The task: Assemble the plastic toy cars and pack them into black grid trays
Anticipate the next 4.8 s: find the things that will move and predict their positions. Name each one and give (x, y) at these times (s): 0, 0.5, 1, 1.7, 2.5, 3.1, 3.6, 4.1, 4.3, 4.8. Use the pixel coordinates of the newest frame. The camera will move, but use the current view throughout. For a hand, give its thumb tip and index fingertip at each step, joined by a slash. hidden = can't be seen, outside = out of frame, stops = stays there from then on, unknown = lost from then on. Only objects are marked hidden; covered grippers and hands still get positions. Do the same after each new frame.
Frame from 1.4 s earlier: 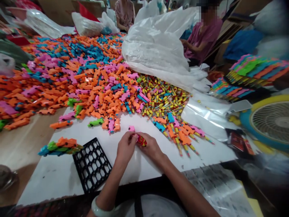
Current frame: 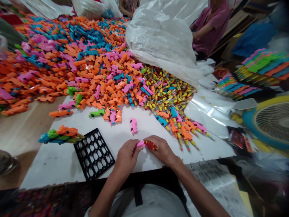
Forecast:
pink toy car: (140, 145) (141, 151) (151, 136) (164, 119) (164, 119) hidden hidden hidden hidden hidden
pink toy car: (134, 125) (134, 125) (133, 123) (139, 139) (140, 145) (161, 121) (171, 104) stops
orange toy car: (119, 116) (119, 116) (119, 116) (119, 116) (119, 116) (118, 113) (130, 132) (138, 139) stops
pink toy car: (113, 116) (113, 116) (113, 116) (113, 116) (113, 116) (111, 115) (114, 140) stops
bunch of yellow and red pen inserts: (151, 145) (150, 153) (185, 127) (151, 142) (150, 147) (177, 129) (151, 140) stops
left hand: (141, 146)/(142, 144) (139, 148)/(141, 152) (139, 124)/(132, 119) (139, 141)/(141, 139) (139, 145)/(141, 146) (131, 126)/(129, 119) (128, 132)/(131, 130) (141, 141)/(141, 137) stops
right hand: (148, 145)/(142, 142) (143, 155)/(142, 151) (175, 127)/(175, 124) (145, 143)/(145, 140) (147, 147)/(145, 147) (168, 131)/(168, 125) (144, 140)/(144, 135) (146, 140)/(143, 136) stops

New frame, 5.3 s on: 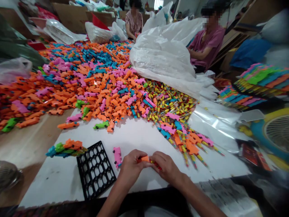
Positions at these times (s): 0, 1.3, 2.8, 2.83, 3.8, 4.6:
orange toy car: (145, 159) (173, 119) hidden hidden hidden hidden
pink toy car: (117, 157) (141, 156) hidden hidden hidden hidden
green toy car: (101, 125) (101, 125) (111, 141) (111, 142) hidden (118, 145)
pink toy car: hidden hidden hidden hidden (131, 126) (131, 150)
orange toy car: (111, 127) (111, 127) (121, 138) (121, 139) hidden hidden
bunch of yellow and red pen inserts: (156, 164) (150, 156) hidden hidden hidden (150, 154)
left hand: (148, 163)/(147, 158) (142, 158)/(144, 157) (124, 147)/(127, 137) (124, 147)/(127, 138) unknown
right hand: (148, 166)/(149, 164) (148, 156)/(143, 154) (143, 120)/(139, 111) (141, 120)/(138, 112) (144, 118)/(140, 110) (143, 156)/(141, 146)

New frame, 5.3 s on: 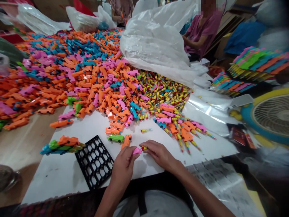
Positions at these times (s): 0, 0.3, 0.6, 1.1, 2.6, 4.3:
pink toy car: (137, 151) (138, 150) (138, 155) (164, 126) (162, 139) (162, 139)
orange toy car: (127, 142) (127, 142) (127, 142) (128, 142) (138, 150) (154, 129)
bunch of yellow and red pen inserts: (144, 148) (145, 148) (145, 156) hidden (147, 148) hidden
left hand: (137, 153)/(139, 151) (138, 152)/(140, 151) (139, 154)/(140, 155) (126, 145)/(128, 140) (137, 152)/(139, 149) (118, 146)/(117, 139)
right hand: (144, 151)/(139, 147) (145, 151)/(139, 147) (141, 160)/(139, 154) (168, 131)/(168, 123) (147, 150)/(143, 148) (142, 119)/(139, 120)

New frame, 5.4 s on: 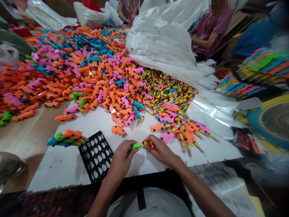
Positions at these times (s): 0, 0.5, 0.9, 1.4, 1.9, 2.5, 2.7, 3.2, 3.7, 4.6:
green toy car: (136, 146) (137, 150) (139, 152) (153, 131) (162, 109) stops
orange toy car: (119, 131) (119, 131) (119, 131) (116, 129) (129, 138) (129, 139) (128, 139) (136, 146) (137, 146) (140, 154)
bunch of yellow and red pen inserts: (148, 145) (148, 151) (148, 155) (167, 135) (137, 141) (137, 148) (140, 150) (145, 142) (146, 144) (149, 156)
left hand: (137, 147)/(137, 145) (136, 151)/(137, 149) (137, 152)/(139, 150) (130, 138)/(129, 129) (123, 139)/(126, 135) (131, 142)/(129, 139) (130, 141)/(132, 139) (136, 148)/(138, 144) (138, 149)/(140, 147) (142, 152)/(142, 158)
right hand: (145, 147)/(146, 145) (146, 151)/(145, 153) (143, 154)/(146, 153) (165, 136)/(161, 132) (132, 143)/(132, 134) (132, 150)/(132, 142) (135, 151)/(135, 144) (143, 144)/(139, 141) (146, 143)/(139, 143) (143, 158)/(143, 155)

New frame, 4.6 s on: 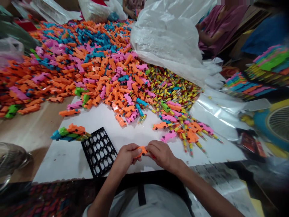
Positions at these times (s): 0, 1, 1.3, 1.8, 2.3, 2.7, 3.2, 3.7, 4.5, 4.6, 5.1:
orange toy car: (121, 121) (123, 134) (123, 138) (129, 140) (138, 141) (138, 140) (139, 142) (139, 148) (137, 143) (134, 142) (138, 146)
bunch of yellow and red pen inserts: hidden hidden (145, 116) (141, 141) (148, 138) (151, 142) (150, 142) (147, 150) (152, 139) (154, 137) (144, 148)
left hand: (144, 150)/(143, 155) (126, 133)/(122, 126) (125, 136)/(120, 127) (130, 133)/(126, 130) (139, 143)/(139, 137) (139, 142)/(139, 140) (139, 142)/(140, 140) (140, 146)/(141, 148) (139, 139)/(140, 141) (138, 137)/(138, 139) (138, 143)/(140, 146)
right hand: (144, 155)/(145, 153) (144, 118)/(142, 116) (146, 119)/(143, 114) (135, 148)/(136, 136) (142, 140)/(142, 139) (147, 143)/(143, 137) (147, 145)/(142, 139) (146, 154)/(141, 146) (152, 143)/(149, 131) (154, 140)/(150, 131) (142, 147)/(142, 145)

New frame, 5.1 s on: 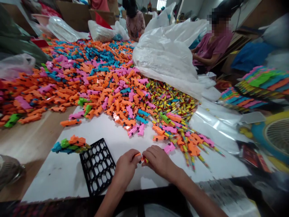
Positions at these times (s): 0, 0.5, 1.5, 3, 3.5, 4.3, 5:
orange toy car: (140, 158) (166, 129) hidden hidden hidden hidden hidden
pink toy car: (141, 130) (141, 130) (146, 128) (143, 154) (157, 142) hidden hidden
pink toy car: (133, 130) (133, 130) (134, 130) (135, 130) (135, 130) (136, 146) (139, 152)
bunch of yellow and red pen inserts: (146, 161) hidden hidden (149, 156) (149, 152) (149, 146) (148, 153)
left hand: (140, 155)/(142, 158) (141, 139)/(143, 132) (134, 143)/(136, 138) (141, 153)/(142, 154) (142, 140)/(141, 135) (136, 148)/(137, 144) (139, 153)/(139, 153)
right hand: (144, 159)/(144, 157) (177, 136)/(175, 130) (146, 132)/(149, 130) (150, 156)/(144, 155) (166, 147)/(163, 143) (149, 147)/(146, 144) (147, 154)/(144, 153)

